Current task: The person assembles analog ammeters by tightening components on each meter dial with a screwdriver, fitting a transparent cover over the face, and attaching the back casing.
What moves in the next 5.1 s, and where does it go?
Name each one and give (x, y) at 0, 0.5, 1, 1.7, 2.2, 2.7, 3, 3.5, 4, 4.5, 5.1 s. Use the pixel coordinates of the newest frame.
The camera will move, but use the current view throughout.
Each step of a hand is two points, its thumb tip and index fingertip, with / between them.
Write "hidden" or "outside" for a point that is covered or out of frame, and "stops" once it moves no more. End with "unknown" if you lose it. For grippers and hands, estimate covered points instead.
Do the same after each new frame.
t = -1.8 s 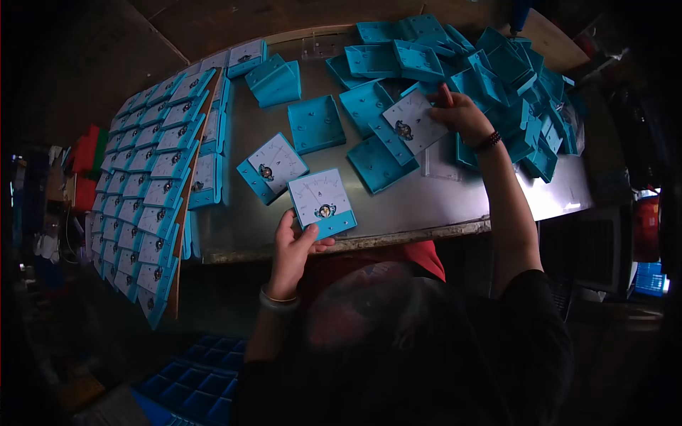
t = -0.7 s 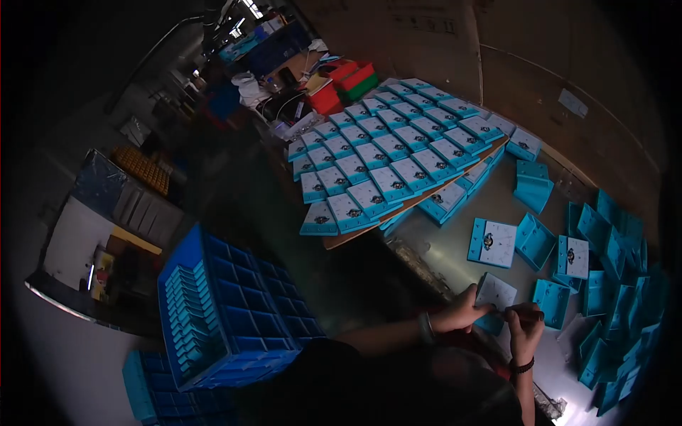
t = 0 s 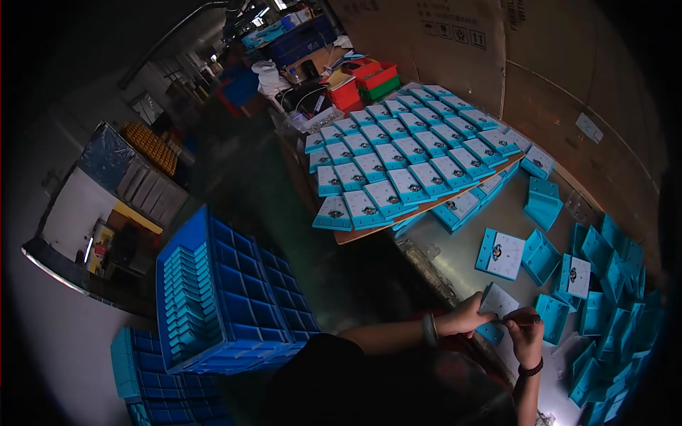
red-handled screwdriver: (519, 321) (526, 310) (568, 303) (519, 313) (535, 346) (536, 347) (532, 340) (529, 341) (538, 333) (557, 352) (562, 369)
teal ammeter dial panel: (496, 311) (497, 312) (502, 291) (501, 290) (502, 304) (514, 320) (513, 322) (514, 323) (504, 315) (503, 330) (503, 332)
clear plastic cover: (570, 353) (570, 353) (570, 353) (570, 353) (570, 353) (570, 353) (570, 353) (570, 353) (570, 353) (566, 347) (540, 353)
left hand: (493, 315)/(487, 305) (493, 315)/(487, 303) (495, 297)/(489, 287) (498, 297)/(491, 286) (495, 307)/(493, 298) (509, 327)/(506, 314) (507, 329)/(505, 314) (507, 331)/(506, 317) (499, 318)/(495, 309) (497, 330)/(493, 324) (497, 333)/(494, 327)
right hand: (508, 320)/(509, 319) (524, 304)/(519, 310) (551, 300)/(551, 295) (496, 316)/(508, 302) (528, 346)/(531, 340) (520, 345)/(526, 333) (512, 342)/(518, 335) (512, 342)/(518, 333) (534, 340)/(539, 330) (555, 360)/(562, 347) (555, 368)/(558, 367)

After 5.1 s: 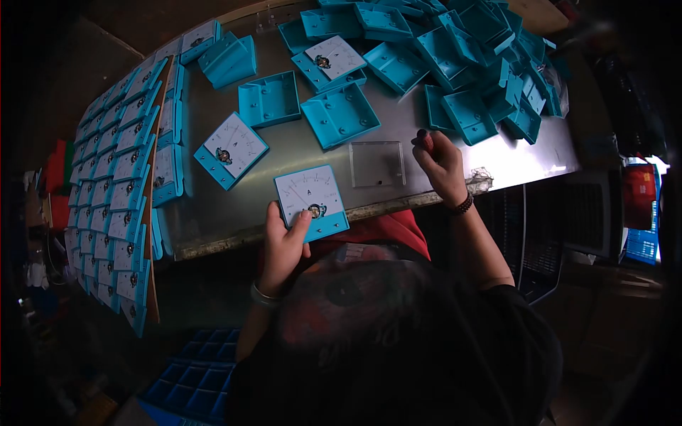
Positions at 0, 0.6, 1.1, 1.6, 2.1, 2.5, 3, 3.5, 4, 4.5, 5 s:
red-handled screwdriver: (424, 142) (413, 175) (406, 177) (408, 172) (385, 168) (320, 186) (319, 180) (316, 183) (348, 178) (347, 192) (322, 182)
teal ammeter dial panel: (311, 202) (326, 197) (327, 197) (310, 209) (298, 206) (300, 203) (300, 198) (301, 198) (293, 201) (287, 216) (269, 212)
clear plastic cover: (377, 164) (377, 164) (377, 164) (377, 164) (358, 172) (298, 193) (297, 189) (298, 188) (292, 190) (286, 203) (267, 200)
left hand: (306, 212)/(298, 209) (319, 203)/(312, 201) (324, 204)/(313, 202) (305, 215)/(298, 214) (290, 215)/(288, 208) (297, 218)/(293, 203) (290, 211)/(292, 199) (289, 208)/(296, 202) (273, 222)/(279, 198) (264, 237)/(272, 202) (253, 232)/(262, 207)
right hand: (416, 150)/(418, 145) (399, 182)/(402, 172) (389, 183)/(396, 179) (393, 173)/(399, 169) (381, 198)/(374, 160) (327, 211)/(308, 177) (329, 206)/(308, 172) (328, 207)/(308, 173) (317, 211)/(302, 199) (311, 229)/(299, 213) (301, 210)/(290, 200)

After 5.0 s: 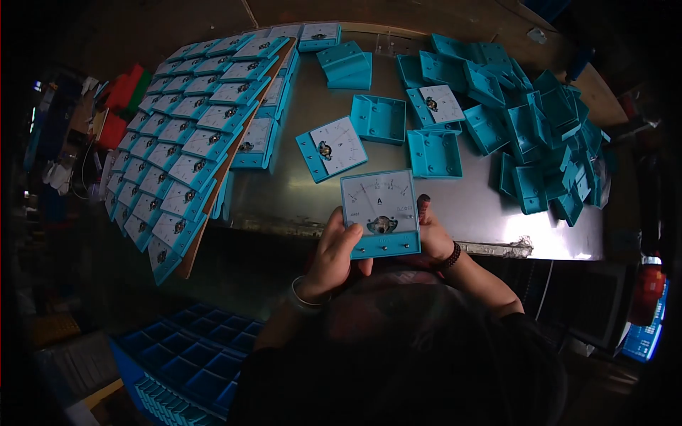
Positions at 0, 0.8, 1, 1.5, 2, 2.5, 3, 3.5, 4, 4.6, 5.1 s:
red-handled screwdriver: (423, 206) (412, 173) (486, 200) (412, 186) (360, 205) (315, 202) (363, 183) (368, 153) (370, 252) (394, 218) (428, 177)
teal ammeter dial panel: (380, 214) (347, 209) (332, 210) (324, 208) (324, 207) (283, 208) (245, 190) (240, 194) stops
teal ammeter dial panel: (331, 148) (331, 148) (331, 148) (331, 148) (331, 148) (331, 148) (331, 148) (321, 142) (328, 149) (332, 153) (376, 190)
clear plastic cover: (379, 203) hidden hidden hidden (310, 210) (276, 205) (245, 185) stops
teal back casing: (435, 153) (430, 155) (432, 182) (407, 186) (343, 210) (300, 205) (258, 191) (233, 214) hidden hidden hidden
left hand: (359, 226)/(368, 208) (359, 225)/(331, 177) (338, 221)/(318, 181) (319, 228)/(314, 178) (347, 250)/(309, 180) (304, 228)/(260, 198) (262, 206)/(238, 186) (268, 221)/(260, 213) (322, 158)/(311, 154) (325, 153)/(325, 152) (373, 195)/(365, 191)
right hand: (398, 223)/(388, 211) (408, 183)/(419, 175) (468, 198)/(466, 198) (407, 221)/(404, 172) (359, 256)/(342, 182) (302, 205)/(305, 214) (347, 188)/(340, 191) (351, 151)/(348, 159) (375, 251)/(369, 238) (388, 220)/(387, 203) (405, 186)/(410, 179)

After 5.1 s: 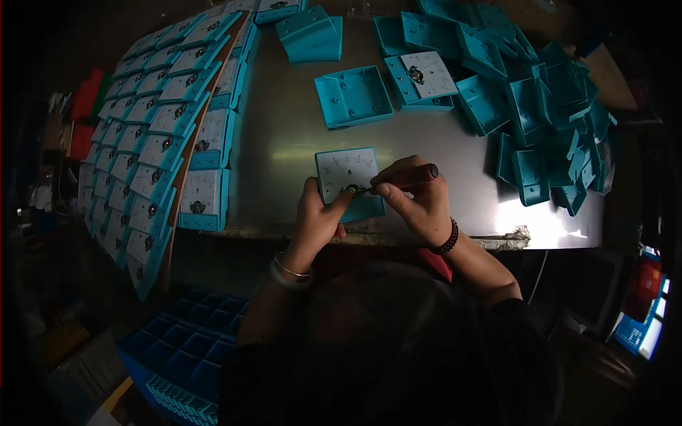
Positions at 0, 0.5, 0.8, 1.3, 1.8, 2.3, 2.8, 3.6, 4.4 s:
red-handled screwdriver: (408, 177) (394, 182) (388, 180) (372, 21) (369, 0) (413, 131) (422, 181) (376, 186) (421, 208)
teal ammeter dial panel: (350, 183) (347, 184) (346, 183) (340, 184) (340, 182) (333, 178) (339, 194) (351, 188) (361, 212)
clear plastic cover: (366, 7) (366, 7) (366, 7) (366, 7) (365, 5) (385, 128) (399, 170) (350, 179) (362, 198)
left hand: (345, 192)/(336, 186) (344, 191)/(333, 190) (342, 190)/(331, 190) (336, 191)/(323, 190) (339, 193)/(325, 190) (326, 186)/(319, 186) (333, 199)/(325, 196) (338, 199)/(337, 191) (328, 234)/(339, 207)
right hand: (378, 190)/(385, 179) (360, 190)/(377, 185) (356, 196)/(372, 187) (361, 33)/(362, 27) (359, 12)/outside (405, 155)/(387, 113) (425, 197)/(419, 158) (377, 205)/(364, 173) (368, 231)/(363, 209)

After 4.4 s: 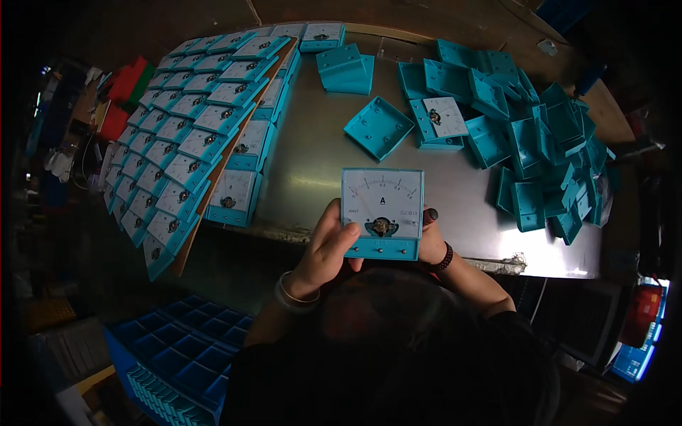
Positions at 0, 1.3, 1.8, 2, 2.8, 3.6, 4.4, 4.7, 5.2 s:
red-handled screwdriver: (429, 217) (410, 216) (399, 195) (390, 188) (360, 73) (300, 167) (298, 198) (323, 208) (349, 63)
teal ammeter dial panel: (382, 213) (359, 209) (353, 201) (340, 190) (285, 182) (247, 212) (251, 209) (259, 178) (314, 61)
clear plastic cover: (383, 203) (356, 197) (348, 189) (336, 180) hidden hidden (236, 221) (276, 122) (315, 55)
teal back casing: (339, 60) (339, 60) (339, 60) (339, 60) (326, 89) (284, 166) (285, 201) (292, 192) (316, 79)
teal back casing: (350, 78) (350, 78) (350, 78) (350, 78) (348, 105) (327, 118) stops
left hand: (355, 224)/(364, 206) (334, 219)/(348, 202) (329, 214)/(341, 201) (333, 199)/(313, 171) (292, 197)/(276, 161) (244, 240)/(235, 187) (294, 253)/(243, 174) (292, 216)/(250, 157) (329, 178)/(300, 150)
right hand: (384, 233)/(382, 215) (369, 236)/(365, 213) (376, 210)/(363, 201) (359, 204)/(358, 194) (352, 84)/(354, 76) (302, 215)/(277, 149) (307, 259)/(272, 184) (298, 239)/(288, 170) (331, 59)/(337, 68)

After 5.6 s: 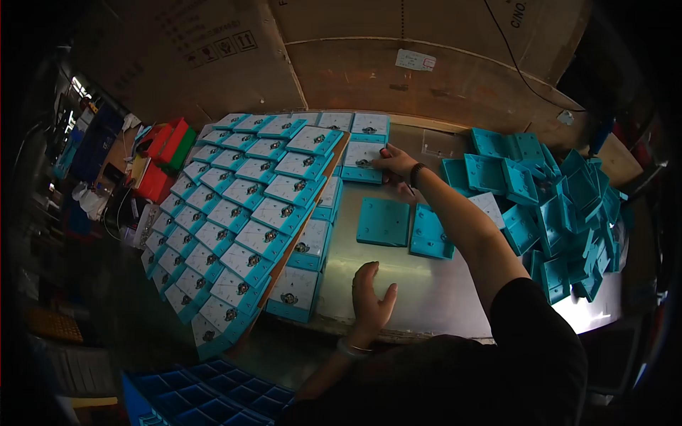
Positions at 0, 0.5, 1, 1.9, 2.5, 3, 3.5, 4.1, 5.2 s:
red-handled screwdriver: (388, 155) (471, 207) (468, 226) (469, 231) (509, 231) (501, 218) (498, 221) (461, 288) (442, 235)
teal ammeter dial panel: (486, 209) (486, 209) (482, 211) (487, 220) (478, 222) (470, 217) (460, 230) (417, 303) (418, 308)
left hand: (393, 285)/(378, 265) (392, 285)/(380, 264) (391, 286)/(383, 270) (397, 298)/(391, 286) (412, 303)/(408, 290) (408, 305)/(404, 293) (407, 298)/(393, 278) (414, 308)/(404, 307) (416, 312)/(404, 306)
right hand: (372, 162)/(380, 149) (467, 214)/(474, 213) (464, 230)/(473, 227) (468, 235)/(476, 232) (502, 232)/(509, 234) (490, 226)/(497, 224) (484, 238)/(490, 226) (449, 294)/(447, 297) (432, 249)/(428, 246)

